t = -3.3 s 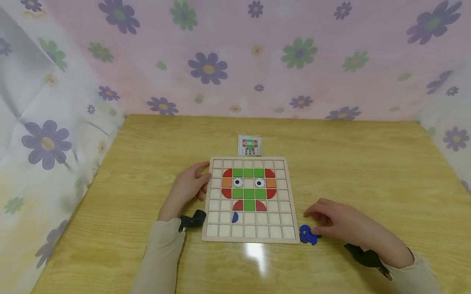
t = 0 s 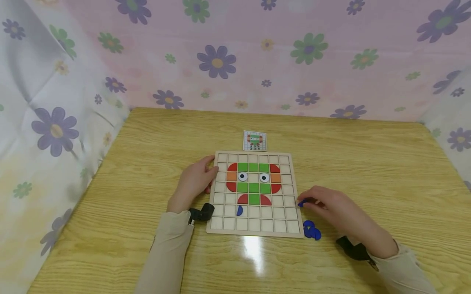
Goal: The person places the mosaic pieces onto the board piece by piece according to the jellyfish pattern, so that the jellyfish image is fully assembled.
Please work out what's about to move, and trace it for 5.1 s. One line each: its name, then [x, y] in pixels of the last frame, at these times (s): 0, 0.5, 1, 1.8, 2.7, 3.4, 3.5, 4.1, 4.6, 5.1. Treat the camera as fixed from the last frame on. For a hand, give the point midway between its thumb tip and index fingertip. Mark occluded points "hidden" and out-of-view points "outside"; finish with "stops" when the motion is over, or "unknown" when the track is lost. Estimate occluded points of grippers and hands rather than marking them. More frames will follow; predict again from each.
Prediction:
blue semicircle mosaic piece: [301, 203] [276, 205] [246, 214] [239, 225] stops
right hand: [307, 205] [281, 206] [251, 213] [240, 222] [242, 216] [243, 223] [243, 222] [259, 198] [281, 196] [297, 197]

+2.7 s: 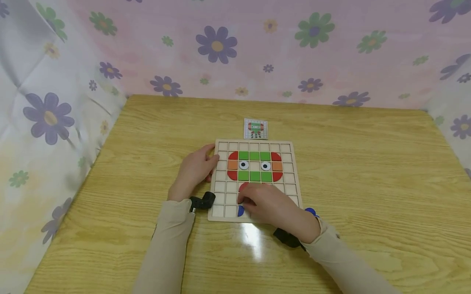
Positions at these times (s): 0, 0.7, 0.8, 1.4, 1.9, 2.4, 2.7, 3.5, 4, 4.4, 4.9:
blue semicircle mosaic piece: hidden hidden hidden hidden hidden hidden hidden [317, 214] [318, 202] [325, 196] [318, 189]
blue semicircle mosaic piece: hidden hidden hidden hidden hidden hidden hidden [312, 211] [309, 201] stops
right hand: [244, 206] [245, 212] [245, 212] [261, 188] [283, 185] [299, 186] [305, 196] [316, 217] [321, 204] [325, 200] [323, 192]

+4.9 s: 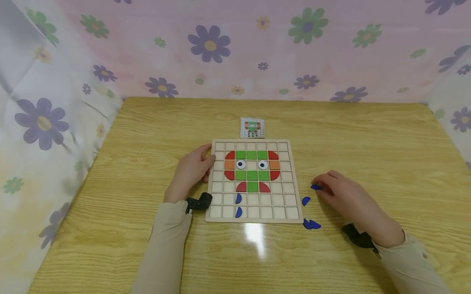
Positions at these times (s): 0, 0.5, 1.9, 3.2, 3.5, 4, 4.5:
blue semicircle mosaic piece: [316, 187] [317, 188] [276, 187] [254, 200] stops
right hand: [321, 190] [322, 190] [277, 187] [255, 196] [254, 197] [255, 202] [256, 204]

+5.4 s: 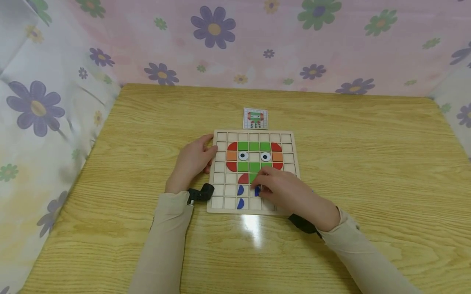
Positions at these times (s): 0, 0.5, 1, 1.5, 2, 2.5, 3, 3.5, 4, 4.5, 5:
blue semicircle mosaic piece: [311, 192] [311, 192] [311, 192] [311, 192] [311, 195] [310, 189] [312, 181] [290, 174] [290, 173] [265, 196] [258, 206]
right hand: [260, 194] [276, 180] [300, 187] [312, 193] [314, 197] [313, 191] [314, 183] [294, 176] [289, 177] [268, 195] [260, 203]

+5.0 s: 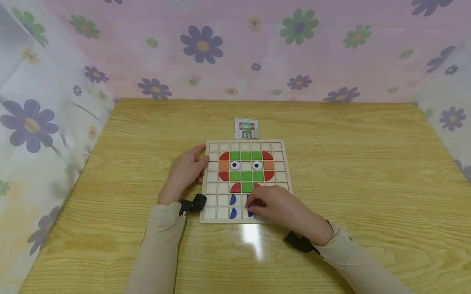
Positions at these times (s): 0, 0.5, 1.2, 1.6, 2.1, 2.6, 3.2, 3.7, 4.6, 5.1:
blue semicircle mosaic piece: [309, 224] [309, 224] [309, 224] [309, 224] [309, 224] [309, 224] [306, 221] [308, 211] [299, 198] [286, 198]
right hand: [252, 210] [251, 212] [260, 200] [280, 198] [295, 205] [303, 219] [308, 224] [310, 213] [303, 199] [289, 199]

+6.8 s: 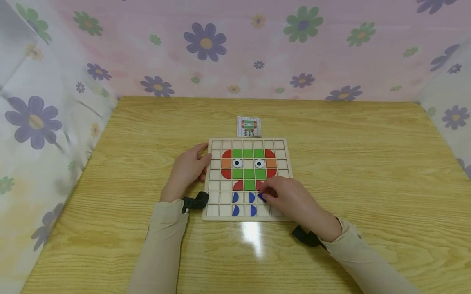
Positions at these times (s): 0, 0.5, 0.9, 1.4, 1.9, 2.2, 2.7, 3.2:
right hand: [265, 196] [268, 201] [267, 202] [265, 201] [273, 193] [284, 196] [296, 205] [306, 214]

